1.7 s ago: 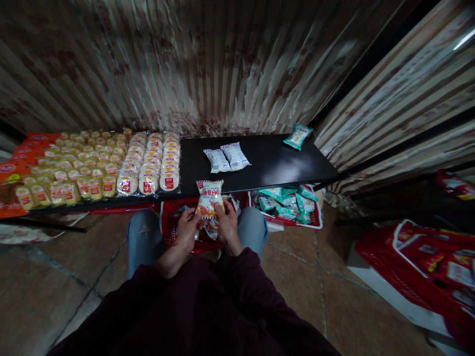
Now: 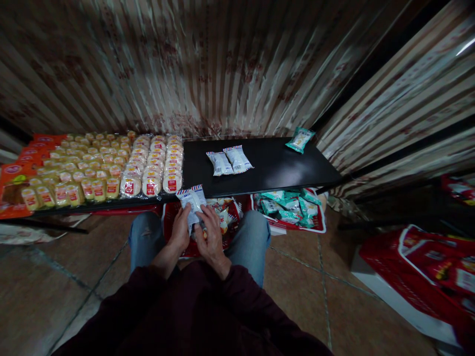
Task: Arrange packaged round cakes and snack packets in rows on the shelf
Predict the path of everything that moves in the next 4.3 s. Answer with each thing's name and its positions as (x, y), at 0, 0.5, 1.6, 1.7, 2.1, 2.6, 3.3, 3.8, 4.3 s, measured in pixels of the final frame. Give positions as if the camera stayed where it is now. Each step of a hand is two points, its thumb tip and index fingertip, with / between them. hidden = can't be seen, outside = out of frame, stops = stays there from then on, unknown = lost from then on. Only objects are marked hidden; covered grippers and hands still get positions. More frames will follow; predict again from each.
white and orange snack packet with striped ends: (193, 205) (195, 208) (203, 205) (205, 205) (208, 200) (205, 193) (198, 171) (198, 158) (201, 152)
left hand: (191, 204)/(193, 201) (189, 203)/(196, 202) (196, 204)/(199, 200) (196, 204)/(200, 199) (196, 204)/(200, 196) (199, 210)/(199, 195) (193, 184)/(194, 171) (195, 169)/(195, 158) (199, 164)/(198, 152)
right hand: (199, 226)/(195, 214) (209, 221)/(207, 210) (196, 223)/(209, 200) (196, 223)/(209, 199) (205, 215)/(208, 199) (212, 204)/(211, 193) (205, 179)/(206, 174) (205, 164)/(208, 158) (208, 159)/(212, 154)

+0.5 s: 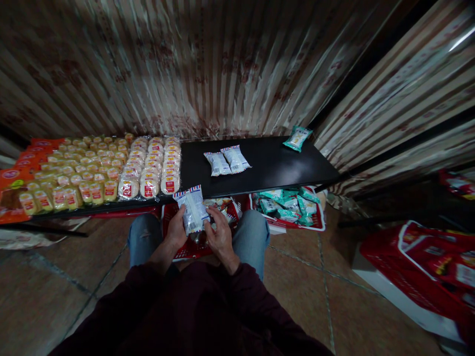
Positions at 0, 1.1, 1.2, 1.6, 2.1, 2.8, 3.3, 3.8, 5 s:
white and orange snack packet with striped ends: (193, 209) (201, 206) (202, 206) (206, 201) (203, 194) (197, 174) (196, 161) (200, 155) (192, 142)
left hand: (186, 204)/(194, 203) (193, 205)/(197, 201) (193, 205)/(197, 199) (193, 205)/(197, 197) (196, 210)/(197, 195) (191, 185)/(191, 172) (192, 170)/(192, 159) (196, 165)/(195, 153) (194, 156)/(193, 149)
right hand: (207, 221)/(205, 210) (194, 224)/(207, 200) (194, 223)/(206, 200) (203, 215)/(206, 199) (209, 204)/(209, 193) (203, 180)/(204, 175) (202, 165)/(205, 159) (205, 159)/(209, 154) (199, 145)/(199, 143)

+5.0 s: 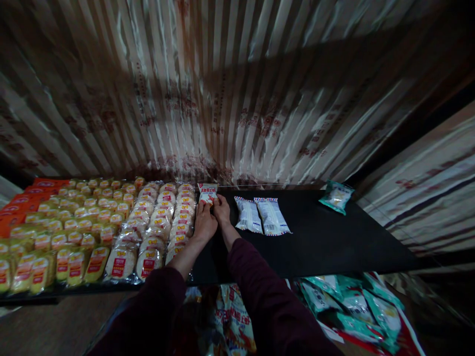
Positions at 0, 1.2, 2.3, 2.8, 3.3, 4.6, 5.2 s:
white and orange snack packet with striped ends: (248, 215) (248, 215) (249, 213) (240, 246) (231, 275) (225, 304) (241, 321)
left hand: (210, 216)/(209, 204) (208, 215)/(209, 203) (238, 240)/(241, 223) (229, 269)/(231, 258) (224, 308)/(226, 298) (218, 316)/(223, 315) (226, 326)/(233, 315)
right hand: (216, 199)/(215, 195) (214, 203)/(215, 193) (240, 222)/(240, 212) (229, 264)/(228, 245) (222, 313)/(221, 278) (224, 355)/(223, 305) (231, 345)/(247, 301)

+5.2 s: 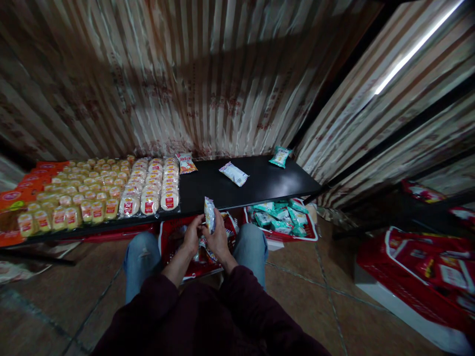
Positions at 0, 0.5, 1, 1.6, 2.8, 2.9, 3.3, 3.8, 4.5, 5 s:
white and orange snack packet with striped ends: (209, 215) (215, 213) (211, 214) (207, 208) (200, 199) (199, 197) (197, 191) (193, 185) (191, 176) (190, 173)
left hand: (201, 217)/(206, 216) (210, 222)/(212, 215) (207, 221)/(205, 210) (201, 215)/(197, 206) (194, 210)/(191, 200) (193, 208)/(192, 199) (191, 205)/(189, 194) (191, 202)/(188, 190) (191, 197)/(191, 186) (192, 191)/(191, 181)
right hand: (205, 228)/(214, 208) (216, 224)/(222, 210) (217, 223)/(218, 209) (213, 215)/(214, 206) (206, 204)/(207, 198) (206, 202)/(207, 197) (203, 197)/(204, 192) (200, 191)/(200, 186) (197, 183)/(197, 179) (196, 178)/(196, 176)

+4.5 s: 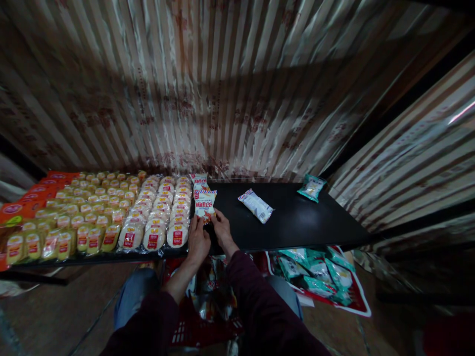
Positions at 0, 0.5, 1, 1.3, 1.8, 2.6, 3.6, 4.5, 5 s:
white and orange snack packet with striped ends: (204, 204) (203, 199) (202, 192) (201, 191) (204, 192) (201, 191) (201, 198) stops
white and orange snack packet with striped ends: hidden hidden hidden hidden hidden hidden hidden (202, 317) (200, 296)
left hand: (202, 233)/(203, 218) (204, 225)/(203, 211) (205, 220)/(202, 206) (205, 218)/(203, 204) (204, 218)/(202, 204) (205, 219)/(201, 205) (209, 253)/(211, 235) (202, 324)/(207, 310) (198, 290)/(197, 292)
right hand: (211, 215)/(211, 208) (210, 208)/(209, 203) (209, 202)/(209, 198) (209, 201)/(209, 196) (206, 197)/(211, 191) (205, 195)/(204, 190) (209, 230)/(208, 221) (204, 302)/(201, 303) (212, 282)/(208, 291)

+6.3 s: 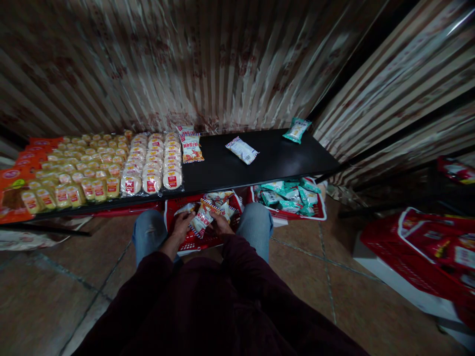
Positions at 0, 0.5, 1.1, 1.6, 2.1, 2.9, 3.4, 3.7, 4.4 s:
white and orange snack packet with striped ends: (203, 219) (199, 220) (198, 223) (200, 219) (206, 214) (210, 211) (211, 201) (212, 200) (203, 198)
left hand: (194, 212)/(192, 212) (196, 213)/(192, 211) (200, 216)/(198, 212) (192, 208)/(194, 208) (194, 208)/(196, 205) (200, 198)/(197, 195) (198, 192)/(194, 188) (198, 191)/(201, 194) (204, 193)/(205, 191)

